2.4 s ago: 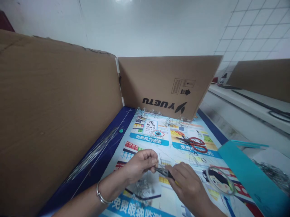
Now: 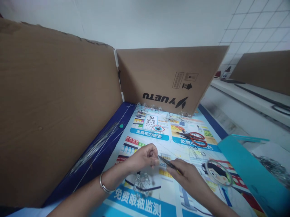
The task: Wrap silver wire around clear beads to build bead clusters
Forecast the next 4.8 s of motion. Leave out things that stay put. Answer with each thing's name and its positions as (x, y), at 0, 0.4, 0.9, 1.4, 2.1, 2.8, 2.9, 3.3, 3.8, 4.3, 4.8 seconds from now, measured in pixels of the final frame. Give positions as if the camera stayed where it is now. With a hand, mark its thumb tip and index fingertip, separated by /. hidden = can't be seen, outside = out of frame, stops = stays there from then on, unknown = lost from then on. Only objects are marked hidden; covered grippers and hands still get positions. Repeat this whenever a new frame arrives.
yellow-handled needle-nose pliers: (170, 165) (170, 168) (171, 170) (170, 172) (165, 180) (162, 178) (162, 179) (161, 179) (159, 178) stops
silver wire with clear bead cluster: (157, 157) (157, 159) (157, 159) (157, 161) (144, 168) (147, 173) (147, 173) (146, 173) stops
left hand: (162, 162)/(156, 158) (161, 162)/(155, 157) (162, 165)/(156, 160) (159, 160)/(156, 160) (143, 169)/(143, 165) (144, 179)/(147, 174) (145, 179)/(147, 174) (142, 179)/(145, 175) (141, 177)/(144, 171) (142, 174)/(143, 172) (143, 173)/(143, 174)
right hand: (167, 167)/(169, 174) (168, 170)/(170, 178) (167, 171)/(169, 179) (167, 173)/(168, 181) (163, 182)/(162, 180) (161, 181)/(159, 176) (161, 181)/(159, 177) (160, 181)/(159, 178) (158, 180)/(157, 176) (157, 179)/(156, 176) (158, 178)/(157, 178)

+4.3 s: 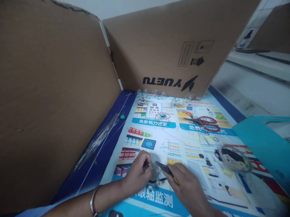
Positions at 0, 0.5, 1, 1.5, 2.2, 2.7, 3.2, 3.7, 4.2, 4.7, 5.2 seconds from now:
silver wire with clear bead cluster: (151, 165) (152, 164) (152, 164) (153, 165) (157, 165) (156, 164) (153, 166) (155, 165) (152, 166) (154, 167) (157, 170)
left hand: (149, 167)/(150, 166) (150, 167)/(151, 168) (151, 167)/(151, 165) (151, 165)/(152, 153) (159, 162)/(157, 165) (155, 159)/(154, 164) (155, 159)/(156, 164) (153, 161)/(155, 167) (152, 159)/(153, 165) (153, 162)/(154, 165) (152, 168)/(154, 170)
right hand: (167, 172)/(165, 169) (167, 171)/(166, 170) (167, 171)/(167, 174) (169, 171)/(167, 170) (169, 172)/(167, 168) (175, 174)/(172, 170) (172, 172)/(173, 173) (173, 170)/(173, 170) (171, 172)/(171, 171) (174, 174)/(174, 174) (175, 178)/(176, 179)

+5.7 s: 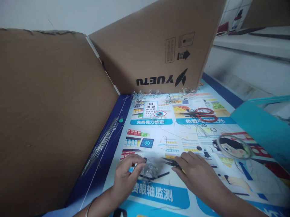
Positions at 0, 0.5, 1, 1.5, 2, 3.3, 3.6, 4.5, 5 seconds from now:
yellow-handled needle-nose pliers: (174, 163) (191, 160) stops
left hand: (143, 163)/(144, 165) (151, 161)/(150, 165) (143, 165)/(140, 162) (149, 170)/(150, 167) (146, 169)/(149, 167) (146, 170)/(149, 170) (148, 169)/(150, 170) (146, 169)/(149, 170) (149, 166)/(147, 171)
right hand: (175, 167)/(175, 163) (158, 163)/(154, 162) (157, 161)/(156, 165) (155, 163)/(154, 166) (153, 164)/(153, 167) (151, 160)/(155, 167) stops

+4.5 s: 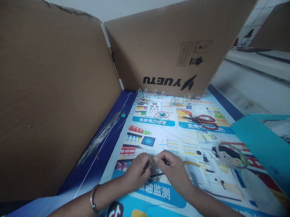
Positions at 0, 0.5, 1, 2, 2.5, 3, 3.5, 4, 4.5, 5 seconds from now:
yellow-handled needle-nose pliers: (189, 163) (189, 163) (189, 163) (177, 170) (178, 177) (167, 167) (167, 168) (168, 169) (166, 171) (166, 171)
right hand: (156, 157)/(160, 165) (156, 158)/(159, 165) (155, 157)/(157, 165) (183, 176)/(176, 166) (181, 181)/(172, 169) (169, 167)/(163, 161) (168, 168)/(163, 162) (168, 170)/(164, 164) (168, 171)/(162, 165) (170, 170)/(164, 163)

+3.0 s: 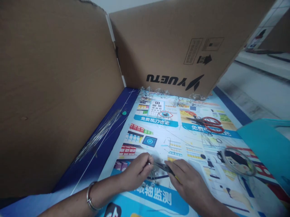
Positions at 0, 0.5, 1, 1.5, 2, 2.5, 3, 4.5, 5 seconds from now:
silver wire with clear bead cluster: (153, 163) (153, 164) (153, 166) (152, 169) stops
left hand: (151, 164)/(151, 168) (150, 168)/(152, 170) (152, 170)/(152, 172) (153, 170)/(152, 172) (153, 170)/(153, 173) (153, 169)/(152, 173) (153, 170)/(152, 173) stops
right hand: (172, 171)/(165, 163) (171, 172)/(166, 165) (171, 173)/(166, 166) (170, 175)/(164, 168) (173, 174)/(166, 165) (177, 175)/(168, 166) (175, 175)/(168, 166) (171, 176)/(166, 166) (171, 176)/(166, 167)

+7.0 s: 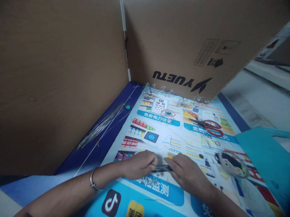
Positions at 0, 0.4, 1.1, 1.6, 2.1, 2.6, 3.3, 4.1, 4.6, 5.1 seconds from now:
yellow-handled needle-nose pliers: (166, 168) (166, 168) (168, 167) (169, 170) (170, 171) (173, 171) (178, 171) (174, 168) (172, 165) (172, 163)
silver wire with clear bead cluster: (155, 164) (155, 164) (154, 161) (154, 161) (154, 161) (155, 160) (155, 161) (156, 160) (155, 159) (155, 156)
left hand: (154, 166)/(154, 168) (154, 166)/(154, 168) (154, 164)/(154, 166) (154, 164)/(154, 166) (154, 164)/(154, 166) (155, 163)/(154, 165) (153, 160)/(152, 163) (153, 158)/(151, 161) (152, 156)/(150, 160) (154, 157)/(153, 155)
right hand: (171, 168)/(165, 160) (170, 168)/(165, 161) (170, 170)/(165, 165) (169, 173)/(167, 174) (168, 172)/(174, 183) unknown

